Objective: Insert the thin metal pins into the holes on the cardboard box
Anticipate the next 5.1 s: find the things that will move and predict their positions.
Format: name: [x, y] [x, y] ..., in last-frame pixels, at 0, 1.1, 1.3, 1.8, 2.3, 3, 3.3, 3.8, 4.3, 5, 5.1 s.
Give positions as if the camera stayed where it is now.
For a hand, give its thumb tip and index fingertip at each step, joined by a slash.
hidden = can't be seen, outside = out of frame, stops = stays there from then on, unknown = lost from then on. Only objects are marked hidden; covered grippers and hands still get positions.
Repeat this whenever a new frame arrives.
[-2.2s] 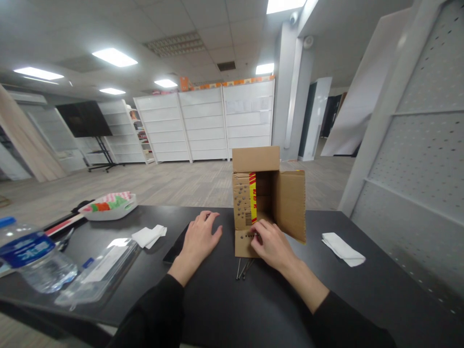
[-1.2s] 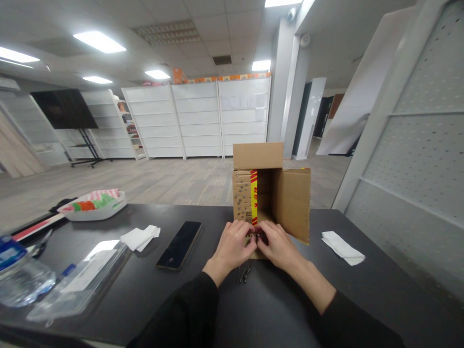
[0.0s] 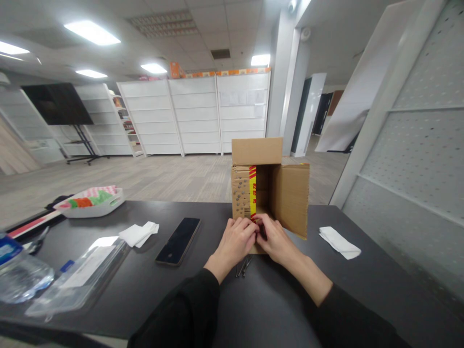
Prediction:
thin metal pin: hidden hidden hidden [252, 226] [251, 227] [245, 257] hidden hidden hidden hidden hidden
left hand: [253, 234]/[257, 233] [253, 232]/[256, 232] [252, 230]/[254, 232] [247, 227]/[248, 228] [243, 225]/[244, 225] [237, 223]/[239, 223] stops
right hand: [259, 233]/[252, 221] [258, 232]/[253, 226] [258, 232]/[254, 227] [256, 229]/[255, 229] [256, 226]/[256, 228] [246, 257]/[246, 257] [247, 270]/[246, 270] [255, 282]/[248, 278] [253, 276]/[247, 273] [255, 280]/[247, 277] [255, 279]/[247, 278]

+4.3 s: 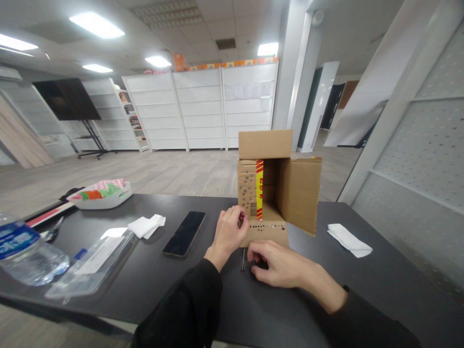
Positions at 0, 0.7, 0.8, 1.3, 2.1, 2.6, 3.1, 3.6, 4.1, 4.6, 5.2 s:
right hand: [259, 270]/[253, 267] [260, 274]/[252, 271] [261, 273]/[253, 272] [261, 274]/[254, 273] [256, 272]/[247, 273] [268, 263]/[259, 260] [268, 274]/[256, 267] [265, 273]/[255, 271] [265, 275]/[251, 267] [260, 280]/[243, 266] [255, 280]/[242, 270]

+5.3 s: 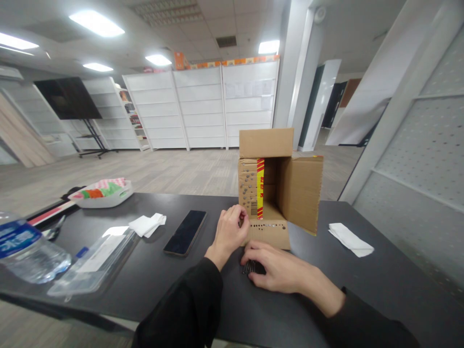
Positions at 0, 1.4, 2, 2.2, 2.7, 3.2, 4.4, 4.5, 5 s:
right hand: [255, 278]/[243, 270] [257, 275]/[250, 268] [254, 262]/[250, 258] [256, 242]/[254, 242] [265, 225]/[259, 219] [266, 227]/[258, 221] [267, 230]/[263, 231] [267, 230]/[263, 232] [269, 227]/[266, 229]

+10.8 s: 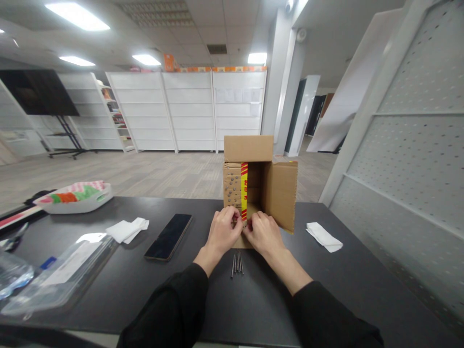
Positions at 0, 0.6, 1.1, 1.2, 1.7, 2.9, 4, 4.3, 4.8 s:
thin metal pin: hidden hidden hidden hidden [243, 226] [239, 236] [240, 240] [240, 242] [241, 265]
right hand: [249, 225]/[251, 225] [250, 226]/[250, 226] [251, 230]/[248, 231] [254, 231]/[248, 231] [253, 229]/[247, 229] [243, 240]/[243, 242] [244, 242]/[246, 246] [244, 245]/[245, 247] [249, 272]/[245, 267]

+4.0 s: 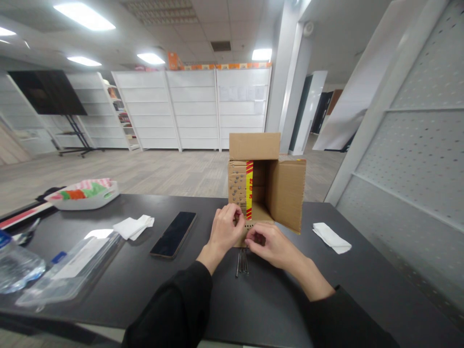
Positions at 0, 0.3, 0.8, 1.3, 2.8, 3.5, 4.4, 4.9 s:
thin metal pin: [245, 239] [245, 241] [246, 264] [248, 268] hidden hidden hidden hidden
right hand: [249, 242]/[251, 245] [249, 245]/[250, 246] [254, 271]/[250, 266] [257, 273]/[253, 270] [243, 278]/[238, 260] [250, 277]/[238, 259] [246, 275]/[236, 262] [245, 275]/[238, 263]

